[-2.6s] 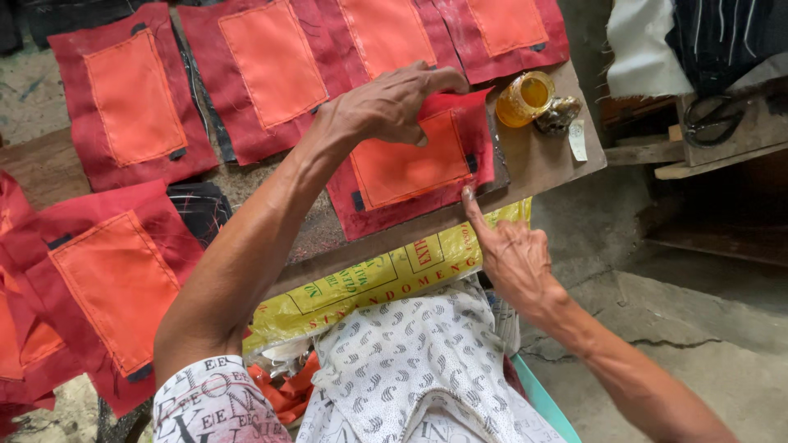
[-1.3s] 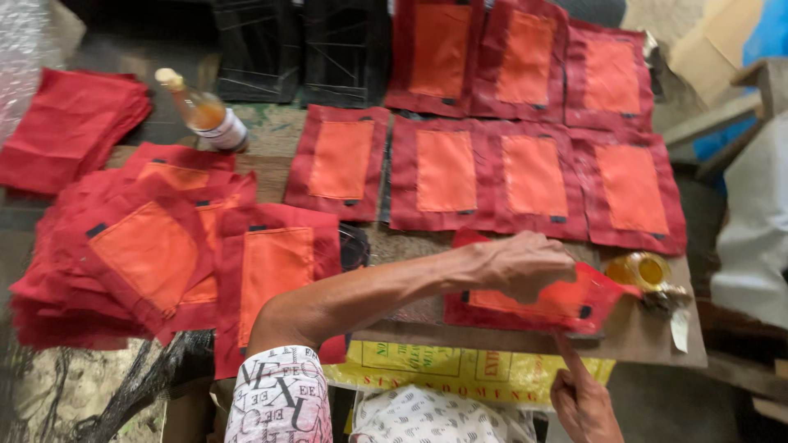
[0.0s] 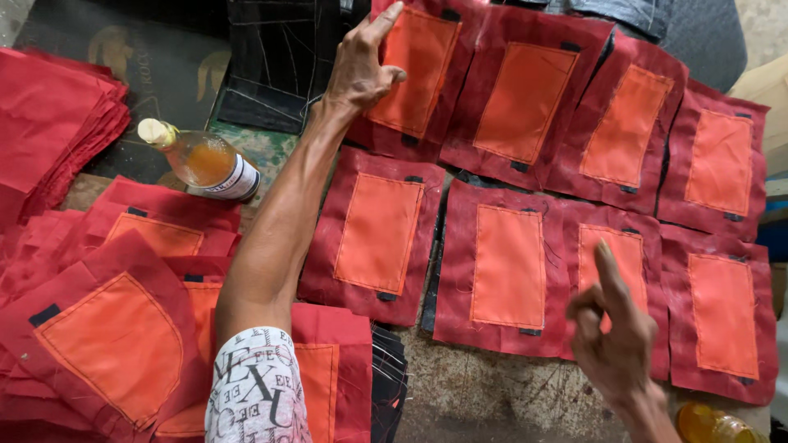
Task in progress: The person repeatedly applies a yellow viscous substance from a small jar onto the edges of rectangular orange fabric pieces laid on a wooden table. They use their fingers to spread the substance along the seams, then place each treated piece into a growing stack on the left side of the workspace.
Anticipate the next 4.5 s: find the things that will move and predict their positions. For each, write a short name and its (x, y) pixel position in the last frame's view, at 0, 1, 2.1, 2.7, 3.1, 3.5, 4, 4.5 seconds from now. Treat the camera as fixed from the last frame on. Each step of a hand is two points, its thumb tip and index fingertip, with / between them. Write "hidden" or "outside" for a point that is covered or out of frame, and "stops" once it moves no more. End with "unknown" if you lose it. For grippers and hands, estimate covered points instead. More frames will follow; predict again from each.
red fabric piece with orange patch: (412, 73) (397, 79) (419, 191) stops
red fabric piece with orange patch: (308, 391) (308, 391) (308, 391) outside outside outside outside outside
left hand: (406, 74)/(399, 1) (361, 34)/(345, 15) outside outside outside outside outside outside
right hand: (589, 300)/(607, 246) (428, 138)/(424, 69) (436, 389)/(443, 327) outside/(404, 407) outside outside outside outside

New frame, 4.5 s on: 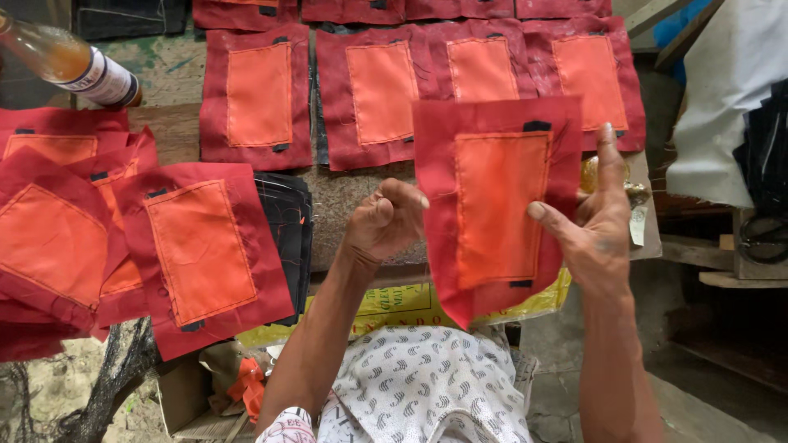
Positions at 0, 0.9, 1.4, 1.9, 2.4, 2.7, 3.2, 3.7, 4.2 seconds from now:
red fabric piece with orange patch: (500, 209) (502, 177) (501, 175) (501, 171) (499, 164) (501, 166) (498, 166) (502, 171) (506, 172)
left hand: (384, 212)/(420, 203) (487, 200)/(493, 139) (480, 216)/(481, 145) (482, 208)/(487, 130) (472, 222)/(488, 168) (461, 237)/(473, 164) (474, 180)/(471, 136) (489, 132)/(483, 100) (489, 107)/(509, 90)
right hand: (525, 210)/(604, 128) (635, 210)/(607, 177) (648, 200)/(626, 173) (640, 251)/(638, 235) (534, 296)/(552, 235) (533, 298)/(551, 233) (504, 292)/(520, 229) (506, 282)/(517, 221) (475, 302)/(466, 242)

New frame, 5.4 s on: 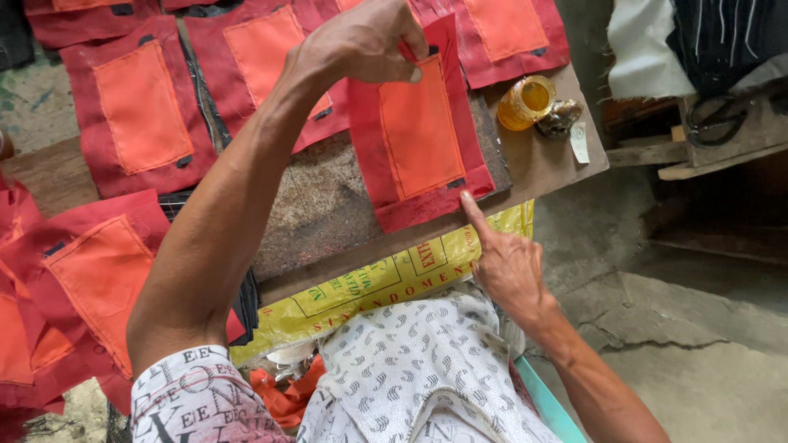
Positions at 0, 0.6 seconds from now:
right hand: (492, 251)/(468, 192) (509, 236)/(489, 182)

